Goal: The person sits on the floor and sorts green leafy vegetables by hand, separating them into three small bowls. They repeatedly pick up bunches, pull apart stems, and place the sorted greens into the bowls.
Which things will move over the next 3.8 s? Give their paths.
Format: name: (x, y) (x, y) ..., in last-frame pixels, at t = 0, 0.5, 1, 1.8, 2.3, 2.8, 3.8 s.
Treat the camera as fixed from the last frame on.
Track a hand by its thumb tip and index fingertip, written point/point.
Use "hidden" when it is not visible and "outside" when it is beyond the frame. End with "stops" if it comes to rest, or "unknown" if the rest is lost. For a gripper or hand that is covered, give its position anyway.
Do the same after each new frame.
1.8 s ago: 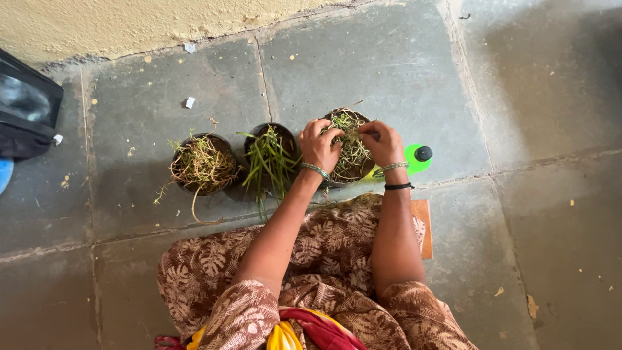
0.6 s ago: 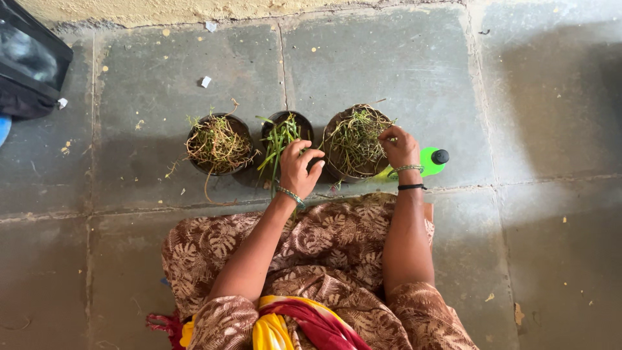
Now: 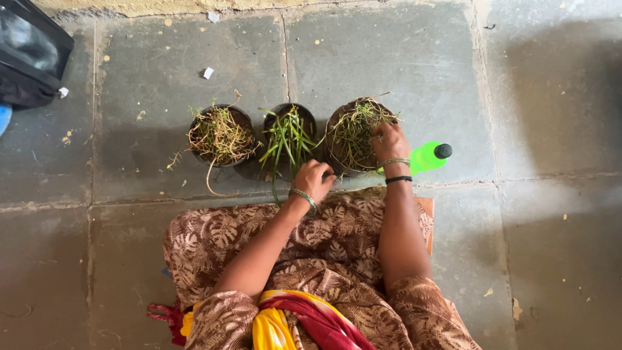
left hand: (334, 179)/(330, 173) (340, 179)/(335, 168) (344, 174)/(337, 163) (335, 184)/(333, 177) (332, 196)/(330, 189) (240, 171)/(242, 167) (207, 168)/(207, 163)
right hand: (374, 138)/(377, 132) (358, 167)/(359, 161) (373, 138)/(377, 133) (367, 132)/(369, 132) (367, 135)/(367, 131) (368, 108)/(370, 100) (339, 160)/(352, 139)

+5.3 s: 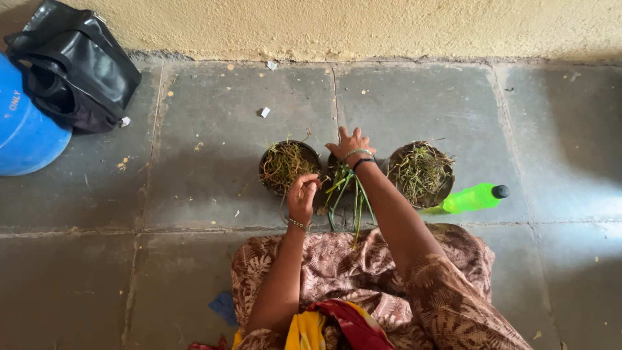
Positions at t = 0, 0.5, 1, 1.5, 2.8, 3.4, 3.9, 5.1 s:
bunch of long green leaves: (347, 185) (351, 203) (356, 176) (359, 179) (350, 179) (358, 175) (354, 178) (360, 173)
left hand: (313, 184)/(315, 177) (324, 189)/(323, 181) (338, 196)/(336, 187) (357, 190)/(359, 198) (361, 215)/(365, 203) (360, 193)/(362, 196) (357, 209)/(358, 207) (353, 208)/(352, 201)
right hand: (327, 146)/(341, 127) (342, 188)/(350, 150) (359, 185)/(368, 154) (365, 211)/(366, 209) (347, 186)/(355, 152) (360, 222)/(368, 204) (371, 216)/(371, 213) (367, 185)/(364, 168)

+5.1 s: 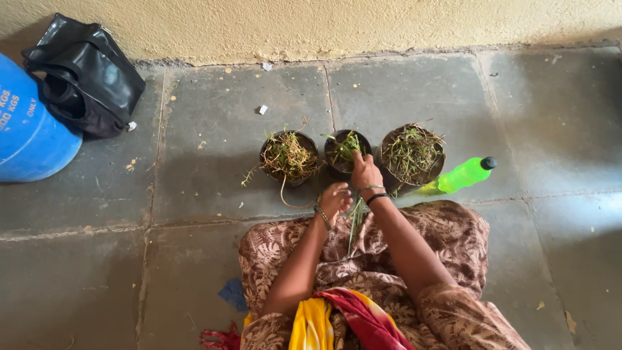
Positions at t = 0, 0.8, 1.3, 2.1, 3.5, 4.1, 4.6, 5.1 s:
left hand: (348, 192)/(347, 186) (350, 197)/(351, 193) (353, 220)/(350, 213) (300, 130)/(287, 123) (280, 153)/(279, 142) (329, 204)/(329, 199) (331, 208)/(330, 203) (332, 209)/(331, 204)
right hand: (359, 168)/(355, 152) (364, 188)/(371, 174) (347, 183)/(342, 184) (399, 177)/(389, 173) (387, 185)/(378, 180) (382, 191)/(378, 188) stops

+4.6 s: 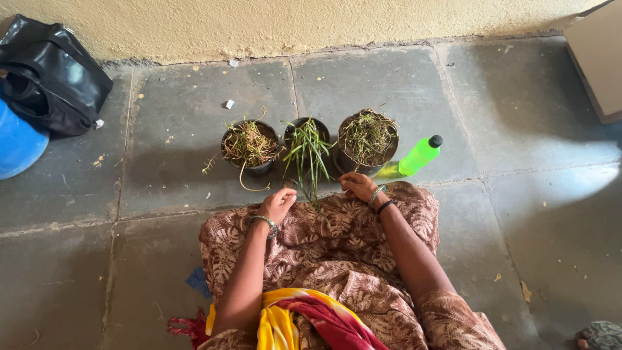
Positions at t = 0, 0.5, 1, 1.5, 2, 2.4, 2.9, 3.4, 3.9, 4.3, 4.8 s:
bunch of long green leaves: (308, 152) (308, 152) (308, 152) (305, 160) (306, 150) (316, 145) (311, 156) (312, 161) (311, 139) stops
left hand: (294, 197)/(294, 193) (294, 198)/(295, 194) (286, 187)/(289, 187) (303, 180)/(282, 167) (315, 184)/(313, 169) (306, 177)/(307, 171) (319, 186)/(322, 180) (316, 202)/(304, 190) (338, 100)/(336, 99) (396, 109)/(382, 115) (385, 157)/(381, 137)
right hand: (343, 183)/(341, 180) (342, 184)/(340, 181) (337, 152)/(335, 146) (290, 129)/(308, 116) (296, 160)/(302, 128) (322, 156)/(326, 137) (319, 217)/(320, 203) (352, 158)/(352, 146) (409, 102)/(407, 101) (420, 101)/(411, 101) (409, 102)/(403, 102)

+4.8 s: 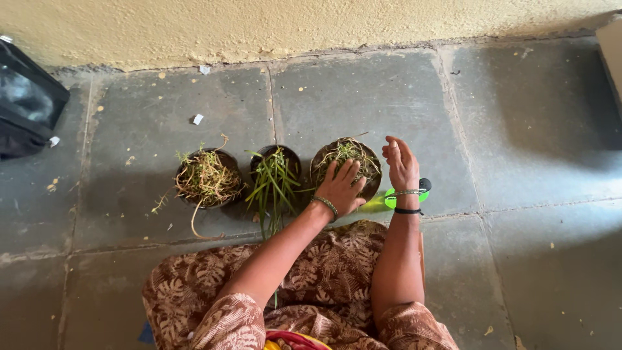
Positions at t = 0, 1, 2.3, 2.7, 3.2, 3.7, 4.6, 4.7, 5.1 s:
left hand: (364, 202)/(362, 176) (366, 200)/(358, 170) (374, 213)/(368, 192) (348, 179)/(346, 166) (362, 179)/(356, 155) (325, 225)/(324, 215) (379, 218)/(364, 185) (381, 230)/(367, 195) (358, 181)/(336, 148)
right hand: (394, 142)/(388, 138) (390, 144)/(386, 139) (390, 144)/(388, 139) (389, 145)/(387, 140) (388, 144)/(387, 139) (379, 149)/(380, 142) (383, 152)/(383, 145) stops

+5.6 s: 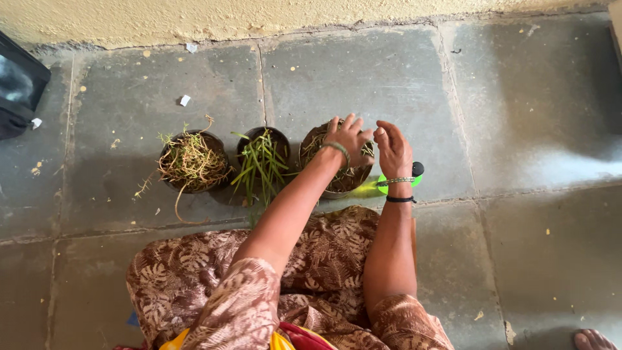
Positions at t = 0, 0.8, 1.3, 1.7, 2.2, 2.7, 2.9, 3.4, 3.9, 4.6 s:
left hand: (374, 163)/(370, 129) (260, 232)/(258, 217) (246, 218)/(248, 210) (241, 218)/(245, 211) (240, 212)/(245, 205) (164, 172)/(169, 166) (164, 183)/(166, 173) (158, 170)/(167, 160) (173, 161)/(181, 154) (176, 165)/(174, 157)
right hand: (380, 130)/(380, 124) (381, 146)/(381, 135) (472, 252)/(584, 289) (319, 227)/(319, 221) (275, 227)/(288, 195) (253, 232)/(260, 200) (267, 220)/(271, 189) (203, 137)/(208, 114) (175, 159)/(189, 135) (202, 204)/(201, 175)

